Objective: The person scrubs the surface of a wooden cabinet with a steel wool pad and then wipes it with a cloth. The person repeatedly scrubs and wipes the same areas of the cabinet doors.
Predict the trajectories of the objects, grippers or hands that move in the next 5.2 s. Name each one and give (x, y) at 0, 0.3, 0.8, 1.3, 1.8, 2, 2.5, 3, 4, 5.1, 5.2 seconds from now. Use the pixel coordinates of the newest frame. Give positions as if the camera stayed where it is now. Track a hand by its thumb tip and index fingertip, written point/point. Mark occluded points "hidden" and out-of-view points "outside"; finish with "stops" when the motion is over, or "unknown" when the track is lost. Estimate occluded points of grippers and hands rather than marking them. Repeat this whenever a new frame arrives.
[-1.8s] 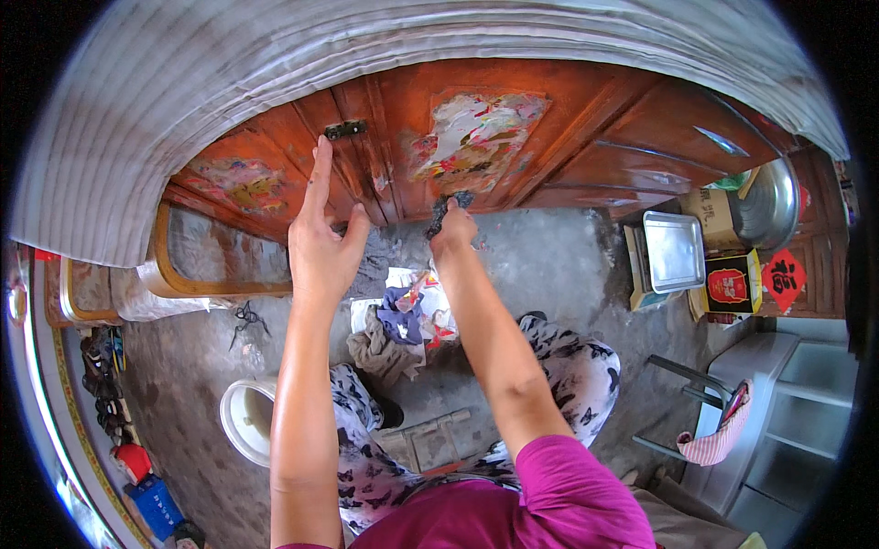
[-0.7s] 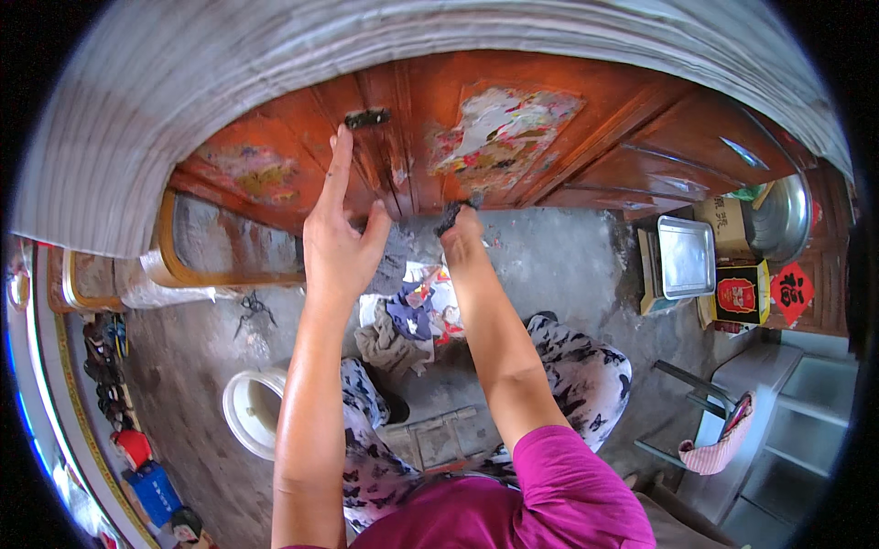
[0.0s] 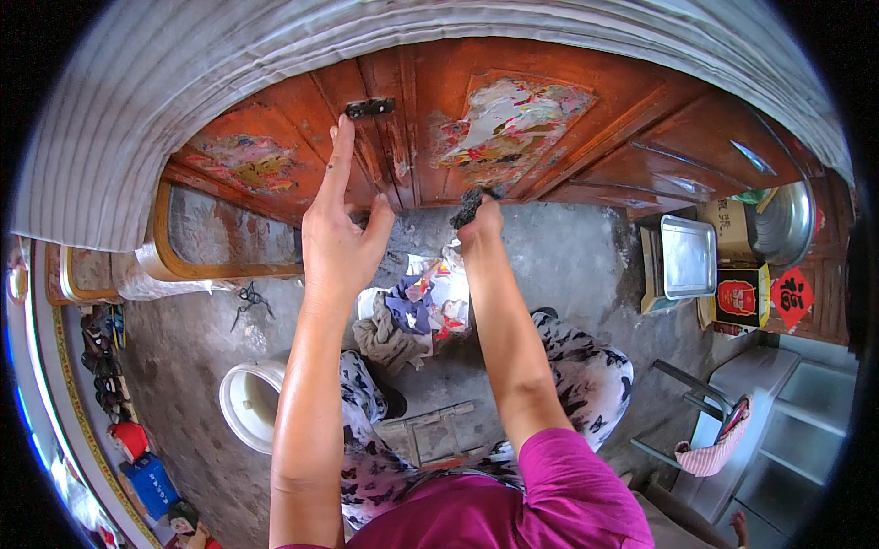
steel wool scouring pad: (470, 205) (473, 205) (476, 209) (488, 202) (486, 194) (482, 176) (472, 197) (471, 190) (502, 171) (488, 108) (470, 102)
left hand: (370, 196)/(344, 115) (372, 204)/(342, 120) (380, 200)/(353, 115) (366, 200)/(337, 122) (388, 192)/(357, 111) (368, 201)/(336, 123) (388, 195)/(363, 111) (383, 199)/(352, 115) stops
right hand: (480, 186)/(474, 185) (482, 191)/(481, 189) (484, 190)/(483, 191) (484, 195)/(490, 196) (488, 185)/(496, 187) (484, 175)/(491, 179) (482, 181)/(488, 189) (476, 177)/(478, 186) (509, 166)/(511, 174) (502, 115)/(521, 103) (487, 105)/(496, 94)

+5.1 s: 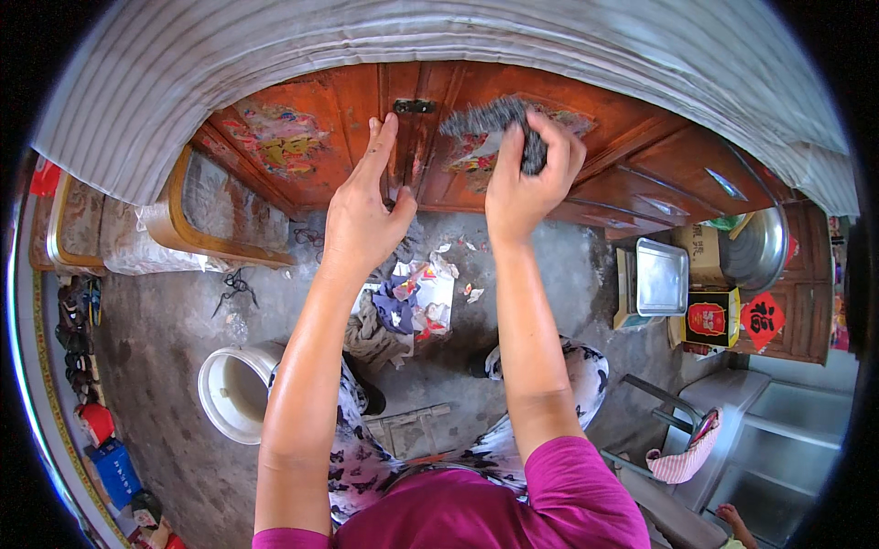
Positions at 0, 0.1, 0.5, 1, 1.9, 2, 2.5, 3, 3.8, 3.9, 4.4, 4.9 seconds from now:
steel wool scouring pad: (501, 124) (486, 117) (461, 143) (434, 186) (383, 197) (385, 198) (386, 198) (380, 197) (353, 198) (353, 199) stops
left hand: (399, 192)/(390, 114) (398, 189)/(391, 111) (400, 191)/(387, 114) (418, 216)/(398, 147) (386, 219)/(381, 172) (391, 221)/(386, 171) (387, 222)/(384, 175) (388, 223)/(381, 171) (360, 224)/(352, 169) (360, 223)/(352, 169) (361, 225)/(354, 171) (365, 226)/(360, 173)
right hand: (512, 131)/(530, 123) (499, 121)/(510, 112) (476, 149)/(481, 137) (451, 186)/(445, 179) (485, 137)/(488, 154) (483, 138)/(490, 154) (481, 138)/(492, 146) (484, 137)/(492, 148) (494, 136)/(518, 139) (496, 133)/(521, 134) (495, 143)/(512, 137) (494, 136)/(506, 137)

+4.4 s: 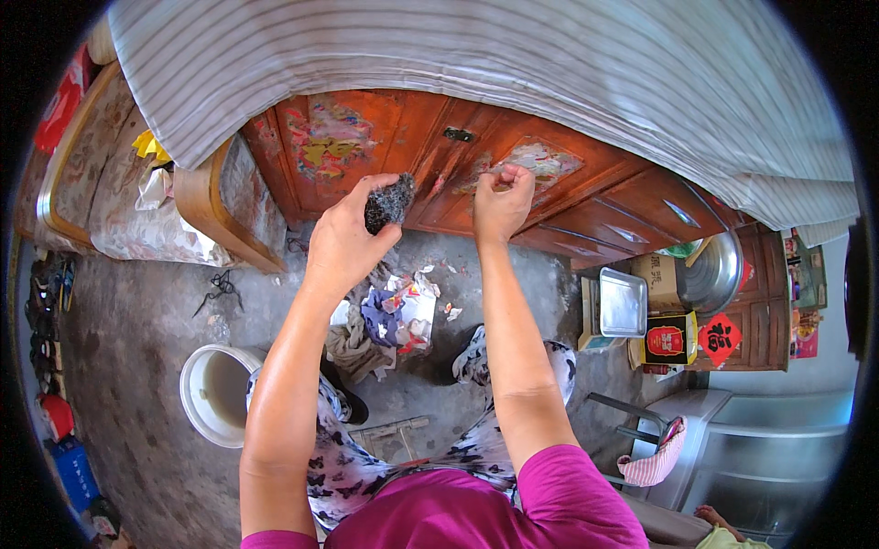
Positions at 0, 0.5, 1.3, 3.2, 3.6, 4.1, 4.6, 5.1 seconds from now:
steel wool scouring pad: (389, 203) (391, 206) (395, 208) (428, 200) (424, 194) (431, 187) stops
left hand: (391, 226)/(390, 180) (394, 228)/(394, 182) (397, 228)/(399, 183) (430, 224)/(423, 179) (426, 215)/(411, 184) (433, 208)/(420, 181) (437, 206)/(424, 183) (439, 204)/(428, 182)
right hand: (493, 174)/(507, 170) (493, 168)/(503, 170) (498, 168)/(504, 174) (471, 188)/(486, 179) (467, 184)/(477, 181) (465, 201)/(481, 183) (474, 175)/(485, 175) (447, 209)/(452, 197)

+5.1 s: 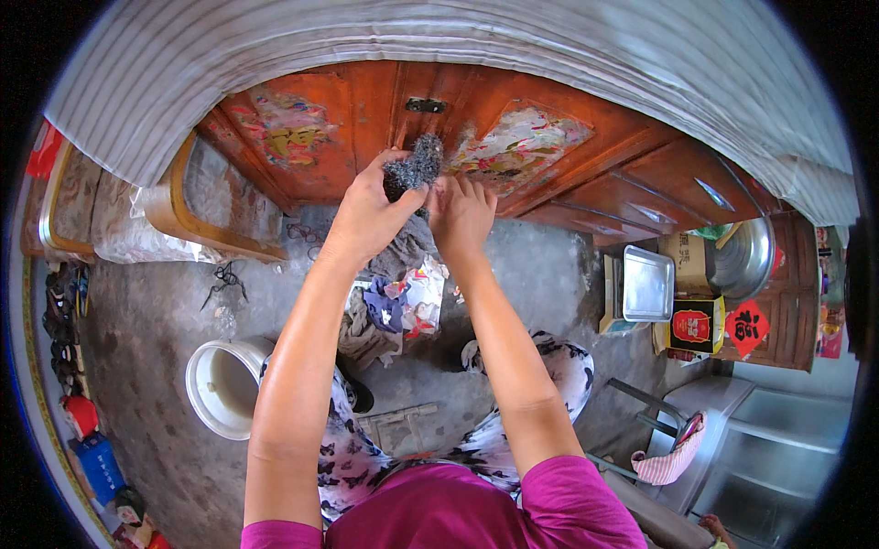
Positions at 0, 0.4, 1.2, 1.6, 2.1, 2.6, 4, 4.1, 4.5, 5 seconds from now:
steel wool scouring pad: (415, 167) (458, 161) (485, 138) (485, 148) (480, 159) (492, 135) (515, 140) (504, 138) (526, 141) (564, 146)
left hand: (421, 187)/(410, 161) (445, 214)/(432, 159) (423, 204)/(424, 157) (420, 205)/(428, 162) (412, 206)/(423, 163) (413, 209)/(423, 170) (415, 205)/(423, 169) (415, 205)/(424, 171) (409, 208)/(420, 171) (406, 208)/(421, 170)
right hand: (441, 188)/(445, 175) (457, 168)/(472, 151) (470, 147)/(475, 130) (467, 164)/(462, 147) (456, 173)/(453, 158) (471, 152)/(468, 134) (510, 129)/(525, 125) (495, 127)/(510, 121) (520, 136)/(529, 135) (534, 141)/(547, 138)

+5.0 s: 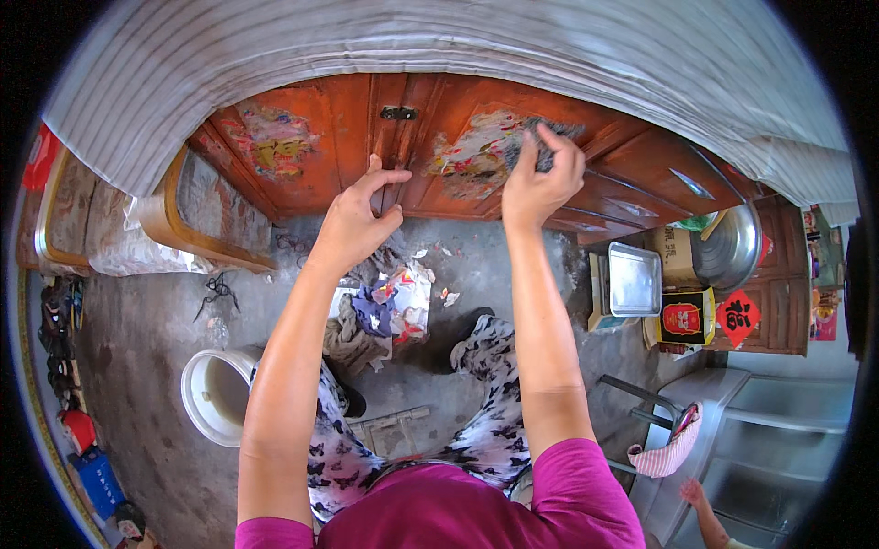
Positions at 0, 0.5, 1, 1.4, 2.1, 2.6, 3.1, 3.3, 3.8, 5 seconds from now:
steel wool scouring pad: (543, 145) (495, 160) (411, 188) stops
left hand: (391, 212)/(406, 175) (400, 211)/(412, 173) (403, 213)/(387, 181) (406, 208)/(392, 174) (406, 208)/(393, 176) (402, 208)/(391, 168) stops
right hand: (513, 142)/(526, 139) (479, 163)/(487, 157) (436, 171)/(424, 180) (441, 166)/(455, 170) (452, 163)/(473, 172) (453, 150)/(470, 167) (454, 154)/(472, 166) (454, 156)/(469, 165) (456, 154)/(466, 160) (448, 157)/(461, 168)

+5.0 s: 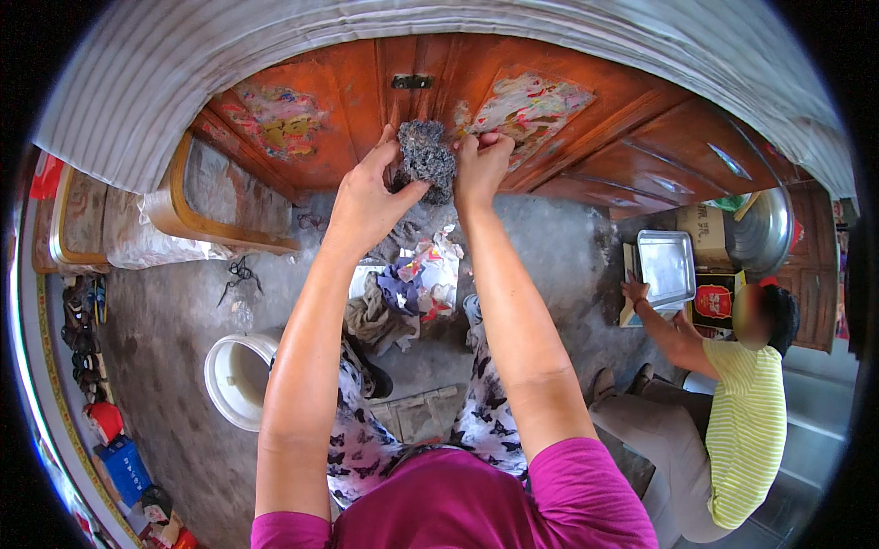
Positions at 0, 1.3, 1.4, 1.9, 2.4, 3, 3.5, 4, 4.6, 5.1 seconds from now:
steel wool scouring pad: (426, 156) (423, 156) (418, 158) (424, 156) (426, 155) (425, 157) (431, 156) (429, 155) (499, 145) (500, 174)
left hand: (415, 184)/(404, 143) (415, 185)/(406, 150) (416, 186)/(405, 150) (420, 186)/(408, 150) (422, 188)/(411, 149) (418, 186)/(409, 146) (422, 188)/(413, 151) (417, 190)/(409, 155) (431, 183)/(429, 158) (422, 183)/(426, 161)
right hand: (467, 129)/(482, 140) (466, 125)/(458, 138) (469, 117)/(459, 133) (465, 115)/(455, 125) (459, 115)/(450, 126) (464, 122)/(457, 136) (460, 131)/(454, 140) (440, 144)/(445, 136) (499, 138)/(506, 133) (491, 164)/(496, 162)

